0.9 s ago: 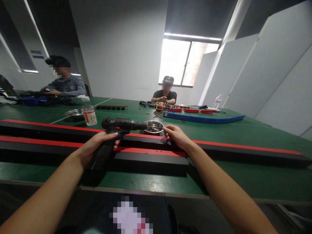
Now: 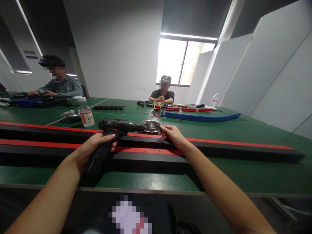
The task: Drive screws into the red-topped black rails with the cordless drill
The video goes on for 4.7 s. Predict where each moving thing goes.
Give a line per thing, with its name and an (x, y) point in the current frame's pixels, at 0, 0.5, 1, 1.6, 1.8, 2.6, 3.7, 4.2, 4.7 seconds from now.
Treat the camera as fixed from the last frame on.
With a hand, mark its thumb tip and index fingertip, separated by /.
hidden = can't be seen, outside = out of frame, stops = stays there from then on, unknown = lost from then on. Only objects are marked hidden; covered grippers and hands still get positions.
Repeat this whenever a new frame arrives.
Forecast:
black cordless drill: (112, 130) (112, 130) (112, 130) (110, 128) (95, 120) (114, 105) (132, 103) (129, 103) (110, 109)
red-topped black rail: (151, 140) (151, 140) (151, 140) (151, 140) (151, 140) (151, 140) (151, 140) (151, 140) (157, 140)
left hand: (117, 136)/(116, 140) (117, 137)/(116, 141) (117, 137)/(116, 140) (116, 136)/(113, 141) (102, 129)/(96, 133) (114, 110)/(108, 108) (128, 109)/(122, 99) (124, 111)/(122, 101) (109, 120)/(108, 115)
right hand: (159, 126)/(160, 132) (159, 128)/(160, 134) (158, 129)/(160, 134) (157, 129)/(159, 134) (156, 130)/(158, 135) (156, 131)/(157, 136) (155, 131)/(156, 137) (161, 133)/(161, 135) (167, 131)/(167, 135)

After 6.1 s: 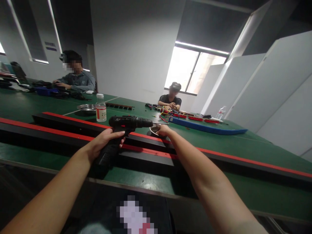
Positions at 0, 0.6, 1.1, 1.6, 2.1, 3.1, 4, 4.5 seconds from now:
black cordless drill: (122, 127) (122, 126) (123, 127) (124, 128) (125, 129) (127, 129) (129, 104) (144, 104)
left hand: (126, 133)/(125, 136) (126, 133)/(124, 135) (126, 134)/(125, 136) (126, 136)/(124, 138) (129, 136)/(126, 139) (129, 135)/(125, 140) (128, 113)/(120, 110) (138, 112)/(135, 102)

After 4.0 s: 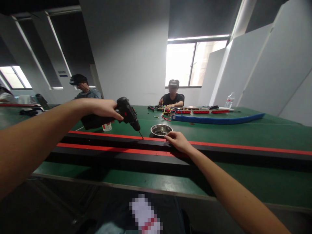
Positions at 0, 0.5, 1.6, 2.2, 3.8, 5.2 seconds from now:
black cordless drill: (124, 111) (138, 109) (131, 112) (117, 125) (120, 132) (121, 132)
red-topped black rail: (177, 146) (177, 146) (178, 145) (213, 150) stops
left hand: (123, 120)/(118, 119) (134, 117)/(130, 109) (126, 121)/(125, 117) (122, 130)/(121, 134) (123, 136)/(123, 140) (124, 137)/(124, 140)
right hand: (164, 136)/(165, 140) (173, 136)/(173, 138) (175, 137)/(175, 141) (207, 139)/(209, 144) unknown

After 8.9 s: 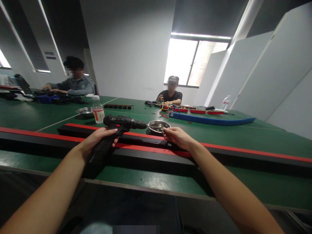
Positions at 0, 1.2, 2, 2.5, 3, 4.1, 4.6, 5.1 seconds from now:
black cordless drill: (117, 125) (117, 127) (118, 127) (118, 128) (118, 128) (115, 123) (101, 103) (115, 102)
left hand: (118, 131)/(118, 135) (119, 132)/(119, 136) (119, 132)/(119, 137) (119, 132)/(118, 137) (119, 131)/(118, 138) (117, 128)/(116, 131) (101, 110)/(99, 107) unknown

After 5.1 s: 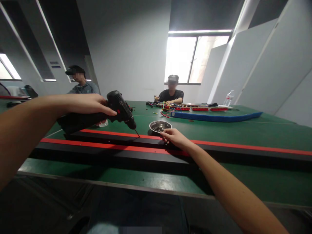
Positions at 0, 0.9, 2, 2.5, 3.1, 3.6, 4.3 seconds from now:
black cordless drill: (115, 106) (135, 103) (133, 105) (118, 110) (120, 126) stops
red-topped black rail: (214, 148) (214, 148) (218, 149) (245, 154) (251, 157) stops
right hand: (159, 133)/(163, 140) (159, 133)/(162, 139) (167, 133)/(168, 137) (191, 135)/(193, 140) (166, 124)/(168, 125) unknown

